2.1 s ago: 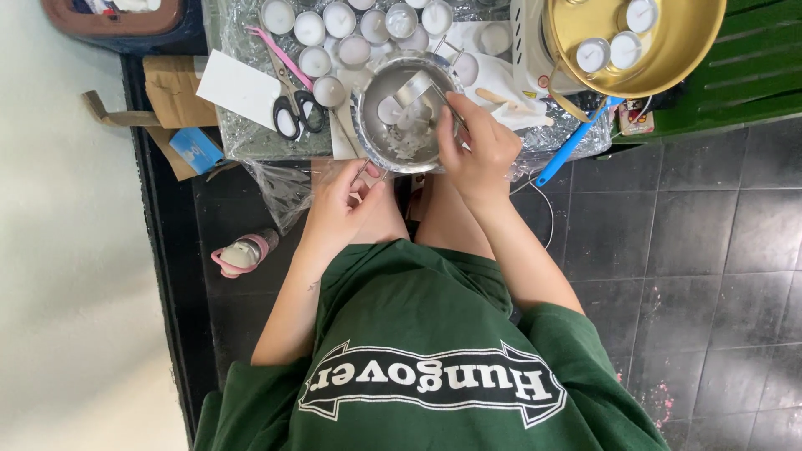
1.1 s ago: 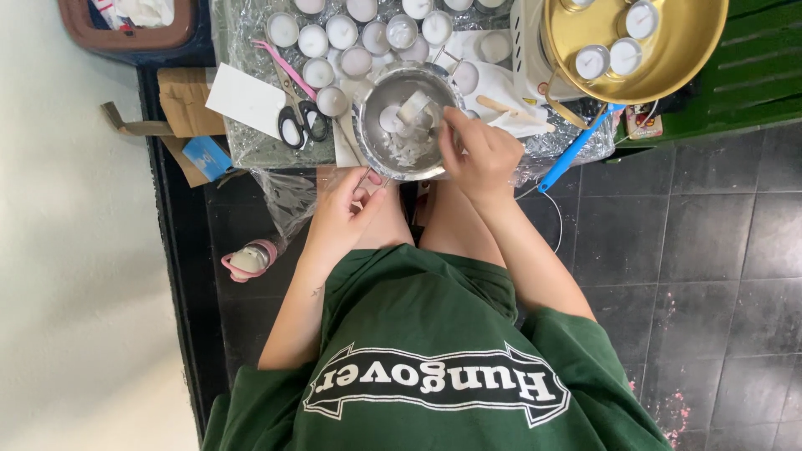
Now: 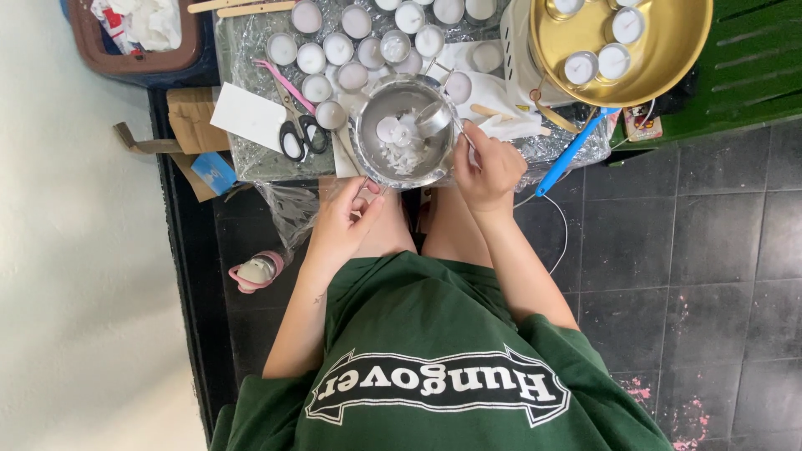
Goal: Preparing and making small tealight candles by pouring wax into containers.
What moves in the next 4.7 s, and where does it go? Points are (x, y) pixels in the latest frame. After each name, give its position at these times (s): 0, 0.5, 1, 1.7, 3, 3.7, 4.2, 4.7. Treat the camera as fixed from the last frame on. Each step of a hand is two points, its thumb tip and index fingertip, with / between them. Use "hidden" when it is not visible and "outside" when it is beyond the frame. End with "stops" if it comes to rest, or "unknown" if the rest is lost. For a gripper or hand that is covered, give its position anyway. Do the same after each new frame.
metal tweezers: (461, 128) (462, 122) (464, 118) (463, 121) (518, 123) (463, 46) hidden hidden
steel melting pot with wire handle: (403, 132) (405, 131) (406, 130) (405, 131) (394, 141) (388, 140) stops
aluminium tealight cup: (434, 119) (435, 111) (444, 110) (442, 112) (495, 110) (430, 33) (376, 20) hidden
left hand: (380, 201)/(375, 190) (383, 201)/(376, 192) (382, 200)/(377, 192) (383, 200)/(376, 190) (361, 203)/(355, 196) (359, 205)/(353, 195) stops
right hand: (462, 132)/(463, 123) (461, 128)/(467, 117) (464, 128)/(461, 122) (465, 131)/(460, 125) (514, 121)/(520, 118) (459, 43)/(465, 38) (396, 4)/(404, 4) (400, 6)/(403, 3)

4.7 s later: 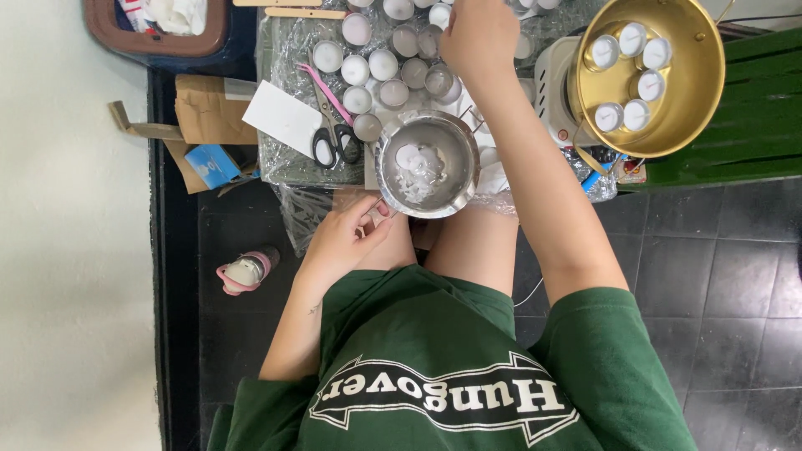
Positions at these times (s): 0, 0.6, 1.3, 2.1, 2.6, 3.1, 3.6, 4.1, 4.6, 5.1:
metal tweezers: hidden hidden (590, 81) (629, 70) (620, 76) (629, 81) hidden hidden hidden hidden
steel melting pot with wire handle: (426, 164) (426, 165) (443, 162) (438, 154) (441, 157) (440, 158) (437, 155) (431, 148) (456, 145) (456, 145)
tealight cup with white wax: (604, 51) (604, 51) (604, 51) (604, 51) (607, 64) (618, 70) (632, 73) (629, 83) (631, 92) (629, 95)
white paper towel: (558, 162) (558, 162) (558, 162) (558, 162) (558, 162) (558, 162) (558, 162) (558, 162) (558, 162) (529, 171)
left hand: (391, 223)/(383, 215) (390, 225)/(383, 215) (397, 223)/(393, 212) (389, 217)/(384, 210) (391, 219)/(386, 212) (391, 219)/(384, 213) (389, 216)/(382, 208) (380, 208)/(372, 199) (465, 231)/(468, 196) (495, 232)/(510, 190)
right hand: (453, 31)/(457, 29) (454, 23)/(461, 16) (586, 87)/(593, 77) (644, 73)/(647, 68) (641, 80)/(634, 75) (651, 95)/(644, 85) (670, 102)/(657, 93) (660, 112)/(652, 106) (659, 116)/(654, 111) (657, 121)/(650, 115)

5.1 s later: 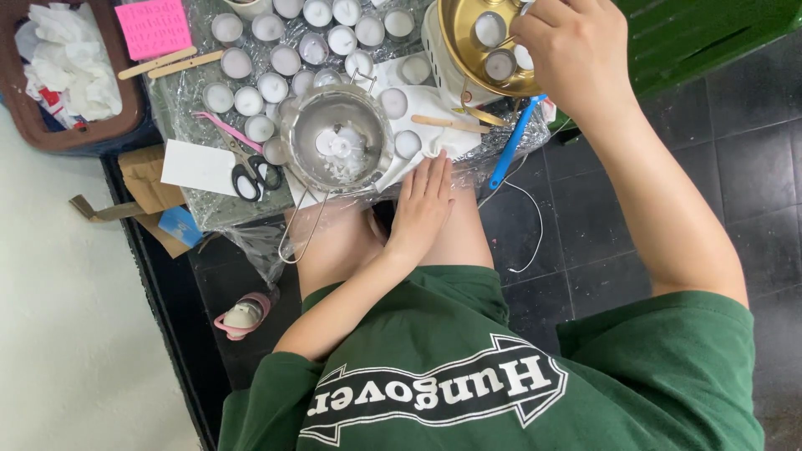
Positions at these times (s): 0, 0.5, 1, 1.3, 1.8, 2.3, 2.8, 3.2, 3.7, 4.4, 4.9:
metal tweezers: hidden hidden hidden hidden (502, 41) (502, 49) (475, 115) (466, 150) hidden hidden (468, 150)
tealight cup with white wax: (490, 29) (489, 30) (494, 31) (501, 32) (484, 30) (480, 38) (451, 105) (453, 137) (445, 139) (436, 150) (449, 141)
left hand: (449, 203)/(443, 158) (452, 206)/(443, 157) (456, 200)/(444, 153) (452, 200)/(444, 156) (448, 200)/(434, 154) (446, 197)/(434, 156) (428, 200)/(421, 163) (427, 204)/(425, 169) (425, 205)/(425, 171) (424, 204)/(421, 172) (422, 203)/(418, 174)
right hand: (534, 43)/(525, 39) (532, 42)/(524, 40) (536, 46)/(530, 45) (542, 48)/(536, 46) (530, 44)/(516, 38) (530, 46)/(517, 43) (503, 124)/(483, 104) (483, 164)/(473, 147) (472, 158)/(466, 149) (461, 161)/(457, 156) (481, 167)/(467, 149)

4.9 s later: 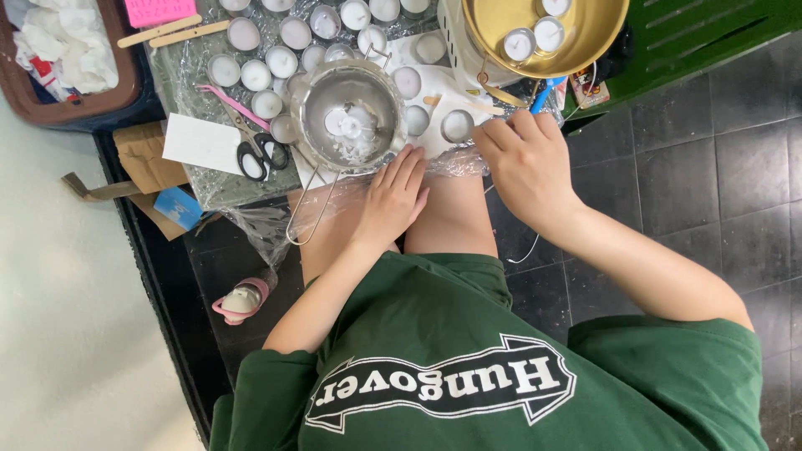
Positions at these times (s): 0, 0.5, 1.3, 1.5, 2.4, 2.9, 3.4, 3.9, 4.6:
metal tweezers: (476, 135) (360, 132) (373, 110) (380, 110) (369, 122) (376, 127) (425, 117) (541, 5) (525, 5)
tealight cup with white wax: (457, 125) (339, 124) (345, 100) (353, 98) (349, 112) (360, 113) (401, 100) outside (492, 8)
right hand: (488, 153)/(476, 134) (382, 135)/(364, 124) (383, 116)/(376, 106) (389, 115)/(382, 106) (387, 128)/(376, 116) (407, 137)/(385, 117) (458, 115)/(438, 104) (564, 11)/(554, 4) (552, 10)/(547, 3)

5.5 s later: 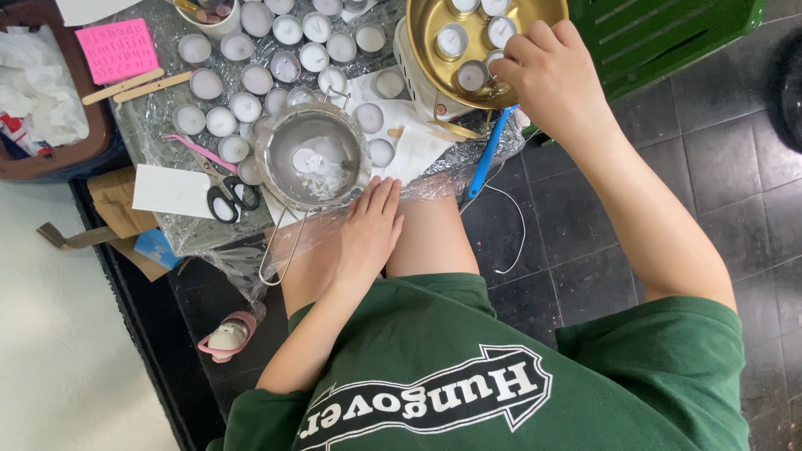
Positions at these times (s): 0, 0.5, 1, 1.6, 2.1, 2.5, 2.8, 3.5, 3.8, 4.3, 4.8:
metal tweezers: (493, 79) (497, 81) (503, 82) (466, 133) (441, 167) hidden hidden hidden (429, 146) (383, 146) (341, 146)
tealight cup with pale lilac wax: (471, 76) (476, 72) (483, 74) (438, 124) (418, 162) (423, 145) (420, 147) (420, 148) (408, 139) (318, 155) (317, 138)
right hand: (517, 73)/(504, 71) (521, 78)/(507, 71) (533, 79)/(516, 75) (511, 136)/(483, 127) (462, 178)/(445, 166) (452, 166)/(440, 149) (447, 166)/(441, 156) (450, 171)/(434, 151) (452, 162)/(431, 142) (360, 160)/(345, 151) (356, 145)/(348, 138)

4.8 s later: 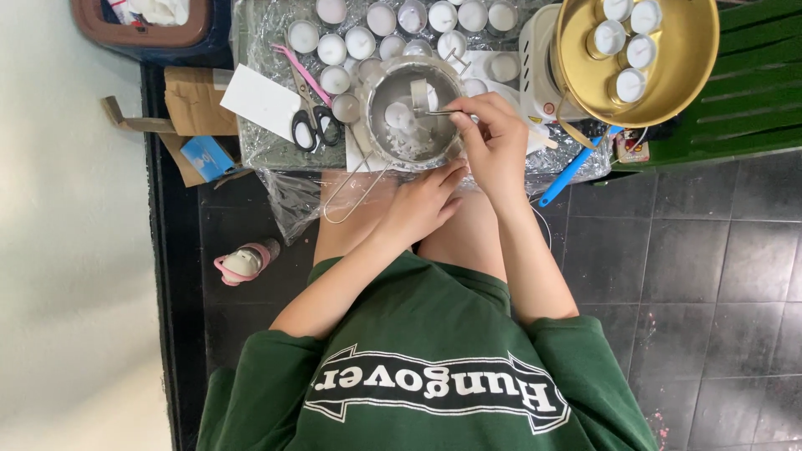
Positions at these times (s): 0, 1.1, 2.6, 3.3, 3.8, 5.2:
metal tweezers: (442, 113) (453, 116) (444, 135) (471, 133) (522, 153) (658, 43)
tealight cup with pale lilac wax: (422, 96) (419, 97) (420, 120) (444, 110) (511, 129) (615, 45)
right hand: (456, 116)/(452, 107) (453, 117)/(446, 109) (454, 139)/(448, 130) (474, 135)/(467, 127) (536, 156)/(534, 147) (678, 46)/(682, 34)

